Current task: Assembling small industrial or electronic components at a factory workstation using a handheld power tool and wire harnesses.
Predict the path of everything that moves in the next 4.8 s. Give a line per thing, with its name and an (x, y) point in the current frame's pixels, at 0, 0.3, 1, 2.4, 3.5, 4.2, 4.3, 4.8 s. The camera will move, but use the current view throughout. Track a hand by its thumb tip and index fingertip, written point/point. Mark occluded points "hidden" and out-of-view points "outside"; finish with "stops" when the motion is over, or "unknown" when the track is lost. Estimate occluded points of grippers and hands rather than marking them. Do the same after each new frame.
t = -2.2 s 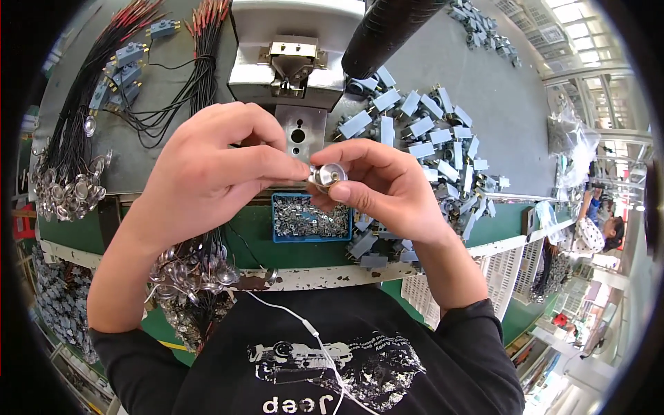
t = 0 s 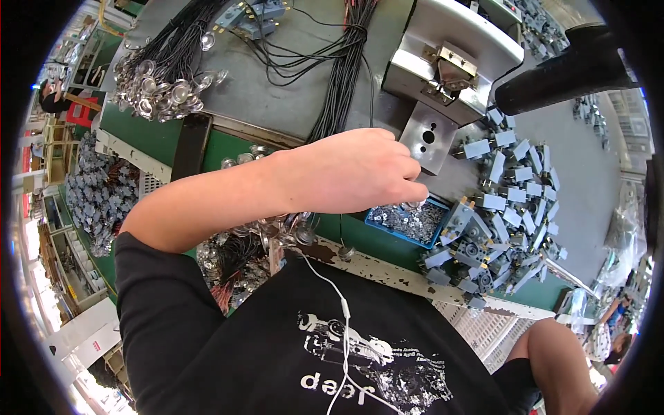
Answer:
black electric screwdriver: (565, 75) (565, 75) (565, 75) (565, 75) (565, 75) (565, 75) (565, 75) (590, 98)
black wire with metal disc: (417, 202) (442, 201) (460, 187) (432, 194) (423, 193) (473, 129) (465, 132) (468, 132)
blue-gray plastic housing: hidden hidden (516, 119) (454, 136) (439, 129) (474, 130) (465, 133) (468, 132)
left hand: (397, 196)/(403, 193) (387, 196)/(408, 196) (390, 182)/(414, 184) (372, 194)/(394, 197) (376, 198)/(395, 199) (413, 146)/(433, 127) (404, 147)/(420, 130) (412, 146)/(416, 129)

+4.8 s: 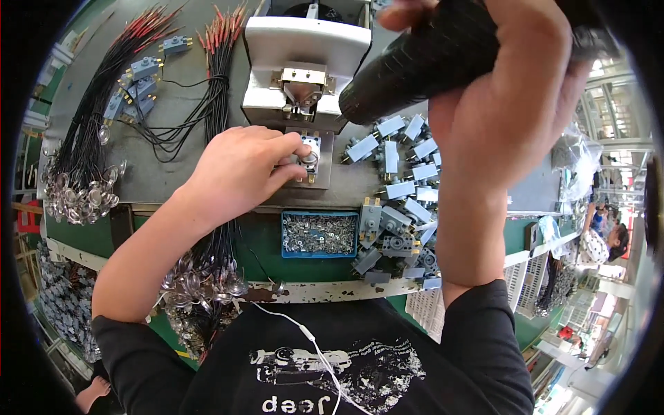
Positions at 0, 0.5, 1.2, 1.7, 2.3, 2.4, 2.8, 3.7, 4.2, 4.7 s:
black electric screwdriver: (446, 52) outside (408, 22) (397, 25) (368, 32) (375, 34) (317, 105) (318, 54) (448, 26) (499, 68)
blue-gray plastic housing: (309, 158) (293, 158) (302, 158) (305, 160) (290, 160) (293, 162) (300, 175) (292, 157) (292, 157) (308, 165)
left hand: (299, 173)/(297, 155) (305, 175)/(298, 156) (301, 175)/(302, 154) (298, 173)/(301, 153) (302, 172)/(302, 152) (301, 174)/(300, 153) (297, 179)/(301, 152) (314, 250)/(321, 244) (293, 192)/(305, 186) (303, 173)/(297, 164)
right hand: outside outside outside (295, 3)/outside (274, 10)/outside (273, 21)/outside (292, 42)/(349, 1) outside (305, 10)/outside (326, 60)/(394, 10)

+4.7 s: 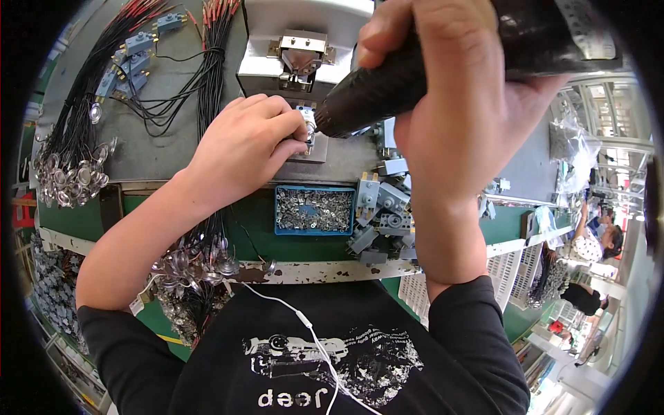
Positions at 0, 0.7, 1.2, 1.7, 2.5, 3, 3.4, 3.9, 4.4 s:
black electric screwdriver: (503, 47) (407, 22) (398, 23) (392, 25) (404, 36) (409, 53) (419, 27) stops
black wire with metal disc: (309, 133) (303, 139) (300, 138) (297, 137) (296, 141) (296, 143) hidden hidden hidden
blue-gray plastic housing: (306, 129) (300, 141) (297, 143) (294, 143) (296, 143) (297, 143) hidden hidden hidden
blue-gray plastic housing: (357, 123) (357, 123) (357, 123) (357, 123) (357, 123) (357, 123) (347, 127) (307, 116) (305, 132)
left hand: (298, 146)/(292, 136) (298, 144)/(295, 114) (298, 146)/(297, 115) (293, 146)/(293, 120) (307, 144)/(306, 113) (280, 164)/(303, 134) (160, 19)/outside (209, 204)/(215, 201) (212, 186)/(214, 183)
right hand: (332, 17)/outside (266, 27)/outside (272, 32)/outside (263, 45)/(277, 9) (245, 47)/outside unknown

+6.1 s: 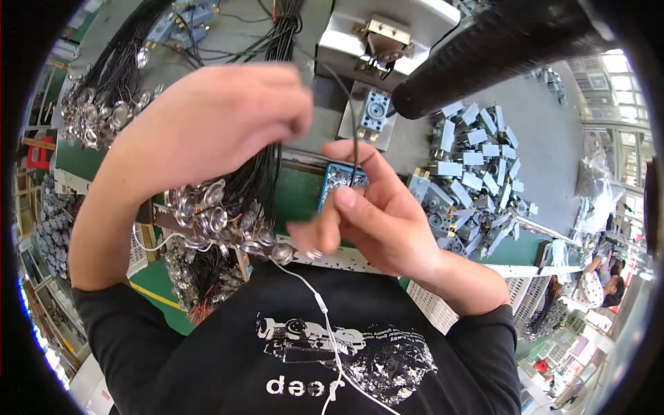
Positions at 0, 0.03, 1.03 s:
black wire with metal disc: (355, 156) (352, 157) (404, 135)
left hand: (268, 141)/(291, 126) (283, 140)/(306, 124) (342, 135)/(343, 123)
right hand: (346, 193)/(319, 152) (346, 192)/(321, 151) (399, 140)/(401, 109)

